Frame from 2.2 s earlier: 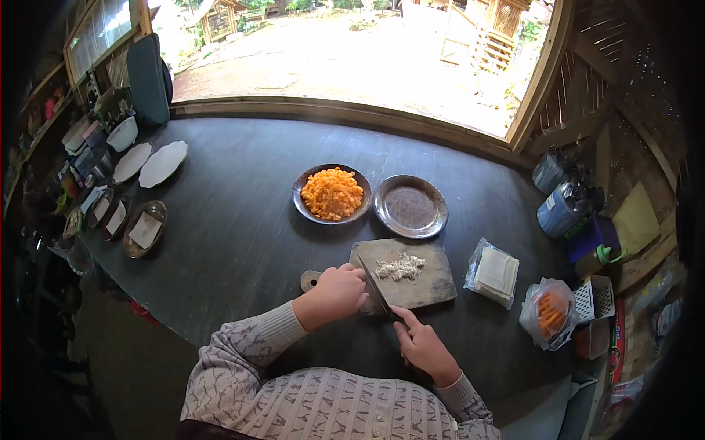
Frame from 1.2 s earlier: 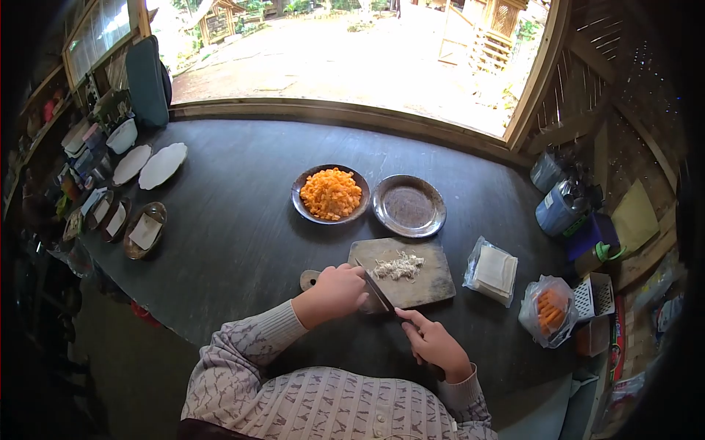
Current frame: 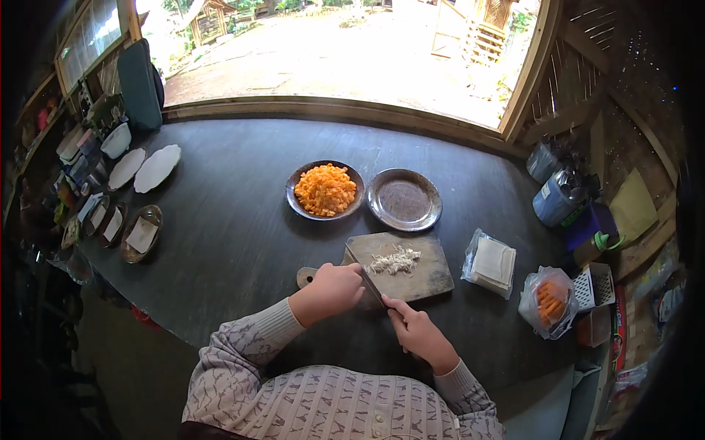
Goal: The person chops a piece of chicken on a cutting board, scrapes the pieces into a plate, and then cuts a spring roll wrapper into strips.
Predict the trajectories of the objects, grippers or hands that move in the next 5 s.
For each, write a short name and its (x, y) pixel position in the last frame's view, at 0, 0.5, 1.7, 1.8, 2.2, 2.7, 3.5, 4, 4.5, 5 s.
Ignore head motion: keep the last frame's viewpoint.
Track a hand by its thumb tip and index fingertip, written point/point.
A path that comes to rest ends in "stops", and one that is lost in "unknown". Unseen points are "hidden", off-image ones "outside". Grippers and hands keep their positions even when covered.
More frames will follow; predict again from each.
black kitchen knife: (380, 297) (389, 301) (396, 307) (395, 307) (409, 293) (447, 286) (435, 304) (423, 307) (413, 305) (410, 303)
wooden cutting board with handle: (398, 268) (398, 268) (398, 268) (398, 268) (396, 270) (398, 270) (389, 268) (382, 294) stops
pile of chopped chicken: (395, 261) (395, 261) (395, 261) (395, 261) (395, 261) (402, 260) (387, 264) (378, 287) (385, 285) (385, 285)
left hand: (360, 289)/(348, 287) (357, 291)/(350, 284) (359, 290)/(349, 283) (356, 288)/(349, 280) (353, 276)/(349, 266) (375, 265)/(379, 257) (350, 255)/(349, 233) (354, 261)/(364, 244) (365, 277)/(371, 272) (362, 281)/(367, 277)
right hand: (393, 312)/(386, 298) (401, 315)/(392, 300) (408, 318)/(398, 304) (408, 318)/(398, 303) (418, 308)/(412, 290) (457, 314)/(454, 286) (446, 330)/(441, 301) (441, 332)/(433, 307) (433, 324)/(426, 304) (433, 322)/(423, 308)

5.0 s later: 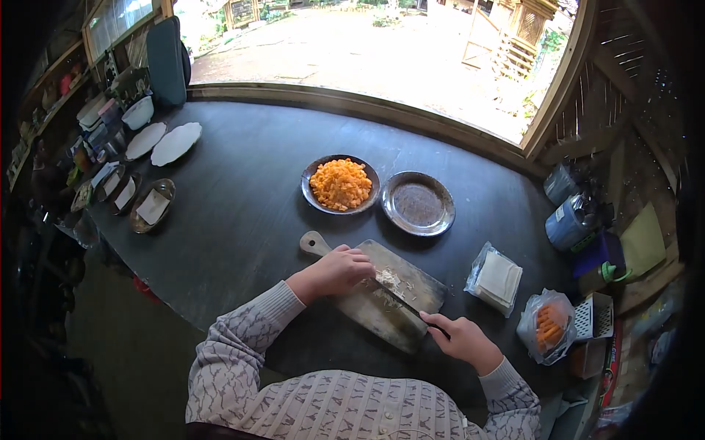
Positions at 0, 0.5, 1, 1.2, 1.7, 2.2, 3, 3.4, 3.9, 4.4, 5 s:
black kitchen knife: (410, 308) (410, 308) (414, 308) (415, 305) (411, 307) (411, 306) (416, 299) (415, 300) (418, 297) (417, 295) (413, 294)
left hand: (365, 279)/(370, 275) (366, 278)/(371, 274) (368, 275)/(373, 271) (370, 273)/(373, 269) (367, 275)/(374, 269) (366, 276)/(375, 270) (366, 272)/(376, 264) (363, 272)/(376, 265) (369, 266)/(376, 261) stops
right hand: (430, 330)/(422, 314) (429, 330)/(421, 314) (432, 329)/(426, 311) (432, 326)/(426, 308) (426, 326)/(421, 310) (426, 326)/(421, 309) (431, 317)/(424, 302) (430, 316)/(424, 302) (433, 312)/(427, 297) stops

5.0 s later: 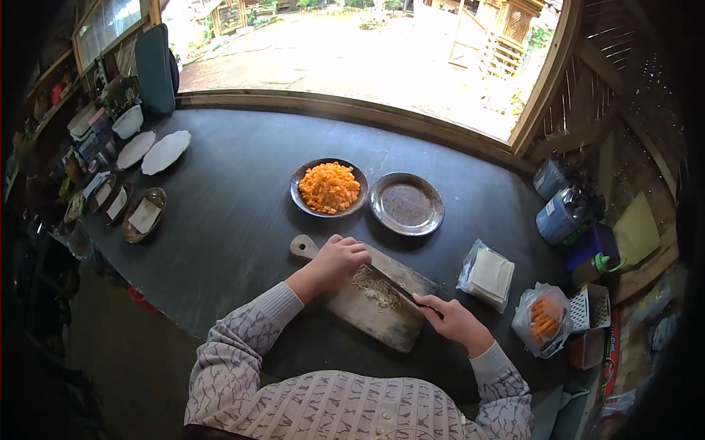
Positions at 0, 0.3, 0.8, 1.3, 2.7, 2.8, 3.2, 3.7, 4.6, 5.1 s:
black kitchen knife: (405, 294) (405, 294) (407, 293) (401, 297) (391, 313) (393, 314) (402, 313) (406, 313) (400, 331) (400, 331)
left hand: (359, 264)/(366, 262) (359, 260)/(365, 258) (360, 264)/(366, 261) (352, 262)/(357, 259) (347, 283)/(347, 276) (347, 278)/(348, 271) (360, 288)/(364, 273) (388, 328)/(386, 281) (388, 336)/(392, 306) (359, 311)/(360, 289)
right hand: (422, 309)/(415, 296) (421, 309)/(415, 295) (422, 307)/(417, 293) (417, 313)/(410, 296) (405, 328)/(400, 312) (407, 326)/(400, 310) (411, 322)/(404, 306) (419, 318)/(407, 306) (414, 353)/(402, 330) (424, 356)/(413, 336)

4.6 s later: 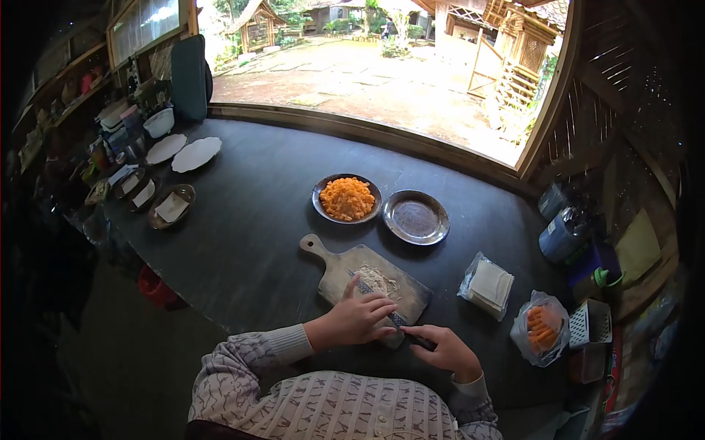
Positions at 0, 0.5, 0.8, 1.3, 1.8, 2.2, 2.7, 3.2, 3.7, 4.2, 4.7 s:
black kitchen knife: (401, 324) (401, 324) (411, 313) (411, 314) (410, 315) (411, 317) (410, 314) (410, 310) (421, 292) (421, 291) (425, 294)
wooden cutting board with handle: (372, 294) (372, 294) (372, 294) (372, 294) (372, 294) (372, 294) (372, 294) (372, 294) (373, 300) (364, 311) (362, 319)
pile of chopped chicken: (374, 280) (374, 280) (374, 280) (374, 280) (374, 280) (374, 280) (374, 280) (374, 280) (371, 292) (364, 307) (361, 317)
left hand: (390, 329)/(396, 303) (365, 307)/(368, 287) (360, 282)/(368, 264) (370, 306)/(379, 282) (362, 299)/(369, 276) (364, 299)/(370, 278) (362, 292)/(368, 262) (319, 264)/(332, 251) (313, 269)/(320, 260) (302, 299)/(308, 283) (297, 322)/(297, 313)
right hand: (414, 347)/(403, 324) (422, 350)/(413, 330) (432, 344)/(426, 324) (430, 345)/(424, 325) (430, 346)/(423, 326) (429, 347)/(422, 327) (431, 345)/(423, 328) (429, 341)/(423, 321) (429, 325)/(435, 299) (426, 319)/(431, 296) (428, 317)/(430, 297)

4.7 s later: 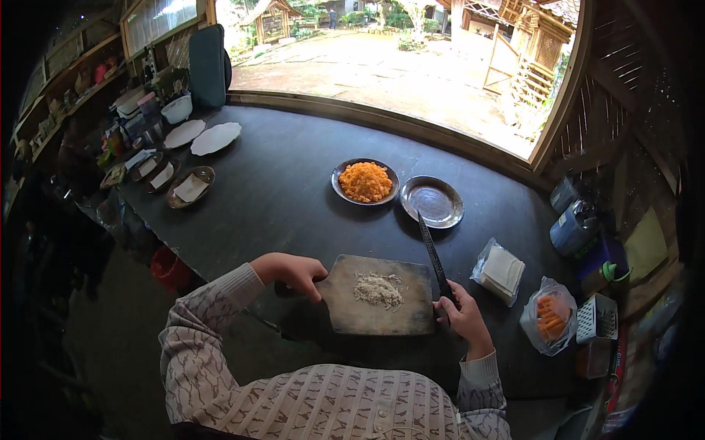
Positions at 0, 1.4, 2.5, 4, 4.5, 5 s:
black kitchen knife: (439, 275) (432, 242) (434, 231) (424, 229) stops
wooden cutting board with handle: (378, 295) (420, 181) (415, 176) (416, 174) (421, 172) (425, 168)
pile of chopped chicken: (378, 290) (419, 177) (420, 176) (427, 175) (437, 190) (443, 202)
left hand: (313, 298)/(313, 290) (405, 217)/(400, 216) (401, 210)/(396, 210) (402, 211)/(390, 207) (405, 210)/(393, 201) (404, 208)/(392, 194)
right hand: (442, 297)/(443, 278) (443, 264)/(444, 241) (438, 249)/(441, 230) (426, 252)/(433, 230) stops

